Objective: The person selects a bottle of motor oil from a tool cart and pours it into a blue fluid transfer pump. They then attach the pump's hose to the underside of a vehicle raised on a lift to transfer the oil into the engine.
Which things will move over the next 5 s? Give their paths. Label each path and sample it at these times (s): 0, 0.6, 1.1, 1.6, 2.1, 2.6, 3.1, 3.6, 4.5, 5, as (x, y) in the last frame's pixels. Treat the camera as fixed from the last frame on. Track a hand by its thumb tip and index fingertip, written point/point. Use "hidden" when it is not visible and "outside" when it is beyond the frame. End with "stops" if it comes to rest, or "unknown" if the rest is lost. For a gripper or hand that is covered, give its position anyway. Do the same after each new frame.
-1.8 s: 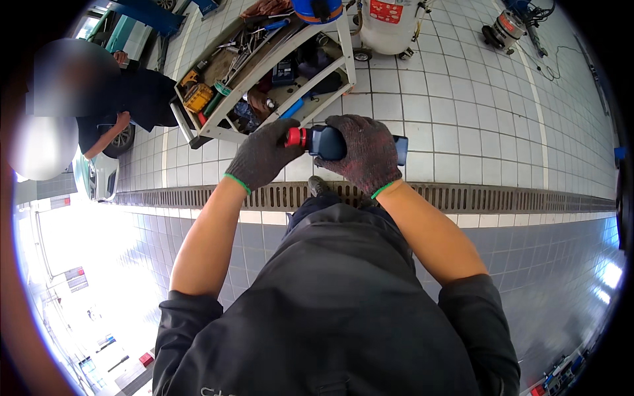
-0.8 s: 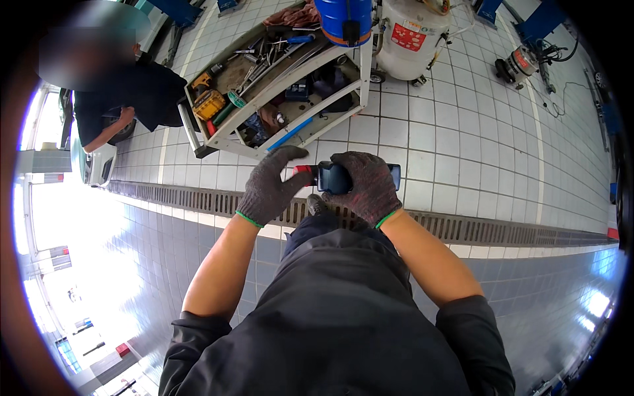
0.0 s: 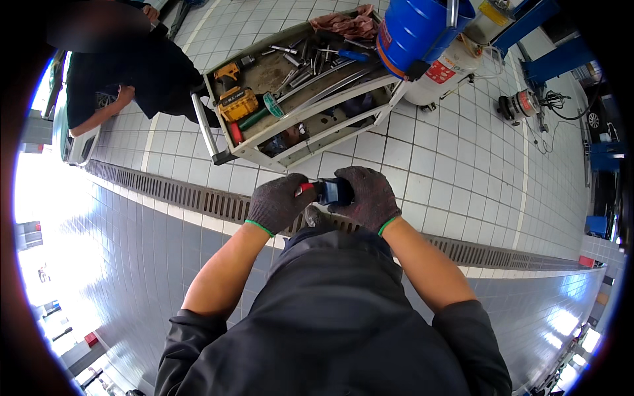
dark oil bottle with red cap: (337, 191) (339, 158) hidden hidden hidden hidden hidden hidden hidden hidden
pink rag: (347, 25) (347, 25) (347, 25) (347, 25) (348, 22) (351, 17) (248, 61) (247, 70) (368, 37) (355, 42)
left hand: (314, 195)/(304, 184) (295, 199)/(288, 176) (302, 243)/(286, 236) (296, 223)/(283, 219) (332, 33)/(335, 24) (334, 14)/(332, 9) (256, 62)/(253, 56) (278, 76)/(280, 64) (377, 39)/(381, 39) (360, 41)/(356, 41)
right hand: (336, 207)/(340, 177) (339, 175)/(331, 154) (333, 137)/(332, 129) (337, 139)/(338, 129) (413, 173)/(422, 167) (401, 228)/(399, 227) (379, 125)/(386, 121) (372, 131)/(379, 125) (362, 104)/(366, 106) (360, 101)/(373, 107)

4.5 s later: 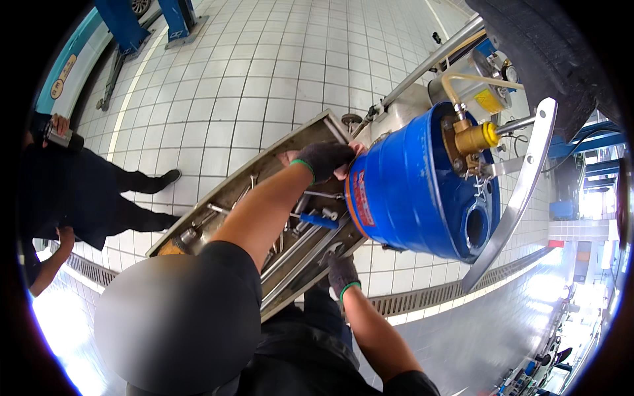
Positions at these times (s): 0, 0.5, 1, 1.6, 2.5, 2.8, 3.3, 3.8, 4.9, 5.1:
pink rag: (332, 158) (315, 156) (321, 146) (255, 161) (226, 224) (210, 252) (227, 255) stops
left hand: (346, 170)/(350, 163) (321, 159)/(315, 158) (326, 163)/(325, 153) (249, 152)/(257, 145) (225, 248)/(228, 230) (210, 266)/(208, 254) (191, 262)/(169, 248) (200, 322)/(212, 321) (205, 325)/(201, 321) (207, 325)/(201, 318)
right hand: (330, 252)/(335, 248) (328, 252)/(341, 246) (329, 254)/(339, 250) (330, 250)/(341, 246) (333, 247)/(340, 242) (327, 247)/(333, 239) (409, 252)/(403, 246) (503, 238)/(501, 211) (513, 124)/(491, 120) (512, 115)/(494, 127)

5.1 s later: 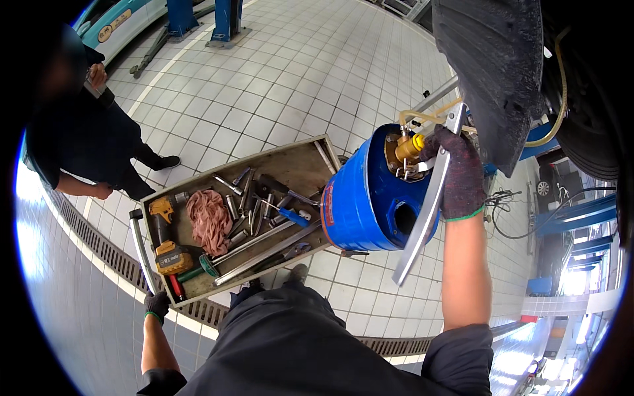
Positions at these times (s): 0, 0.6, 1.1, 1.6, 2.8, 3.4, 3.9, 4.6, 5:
blue fluid pump with lever: (379, 193) (345, 194) (335, 216) (332, 203) (382, 202) (388, 198) (396, 198) stops
ratchet wrench with black handle: (287, 191) (287, 191) (287, 191) (287, 191) (287, 191) (263, 196) (248, 198) (269, 203) (269, 203)
left hand: (164, 294)/(161, 287) (168, 295)/(162, 283) (171, 291)/(169, 285) (171, 296)/(167, 289) (227, 220)/(224, 199) (249, 192)/(244, 193) (244, 204)/(245, 185) (350, 234)/(355, 202) (400, 249)/(409, 207)
right hand: (441, 128)/(431, 140) (458, 130)/(447, 138) (447, 181)/(436, 181) (440, 119)/(426, 128) (431, 177)/(445, 158) (432, 178)/(440, 157) (415, 241)/(451, 209) (501, 235)/(521, 221) unknown

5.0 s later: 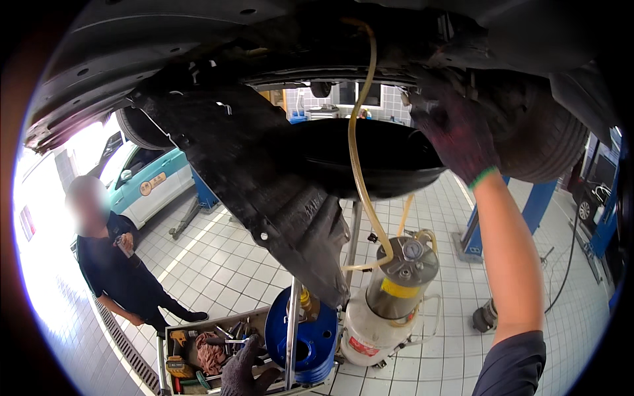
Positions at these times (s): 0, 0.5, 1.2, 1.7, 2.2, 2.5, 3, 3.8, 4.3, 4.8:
left hand: (276, 364)/(257, 332) (278, 393)/(254, 369) (248, 377)/(238, 371) (283, 379)/(270, 371) (238, 361)/(225, 344) (251, 393)/(246, 391) (233, 394)/(223, 390) (272, 387)/(275, 386) (224, 366)/(214, 356) (275, 381)/(271, 378)
right hand: (416, 116)/(423, 88) (346, 29)/(339, 17) (351, 25)/(345, 15) (355, 25)/(352, 17) (355, 17)/(353, 7) (354, 24)/(348, 15) (347, 26)/(348, 15) (351, 30)/(350, 20) (357, 28)/(344, 22) (350, 22)/(344, 9)

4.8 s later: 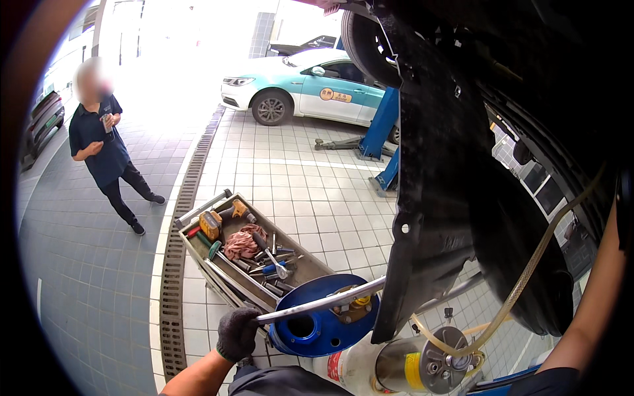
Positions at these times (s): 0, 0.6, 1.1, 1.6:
left hand: (255, 319)/(256, 314) (254, 284)/(250, 271) (258, 316)/(258, 312) (222, 278)/(219, 258)

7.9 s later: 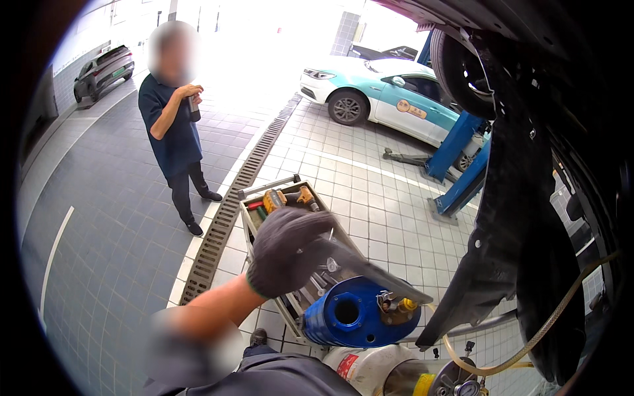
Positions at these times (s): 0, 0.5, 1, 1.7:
left hand: (323, 242)/(330, 223) (297, 273)/(298, 265) (283, 264)/(288, 255) (264, 280)/(270, 273)

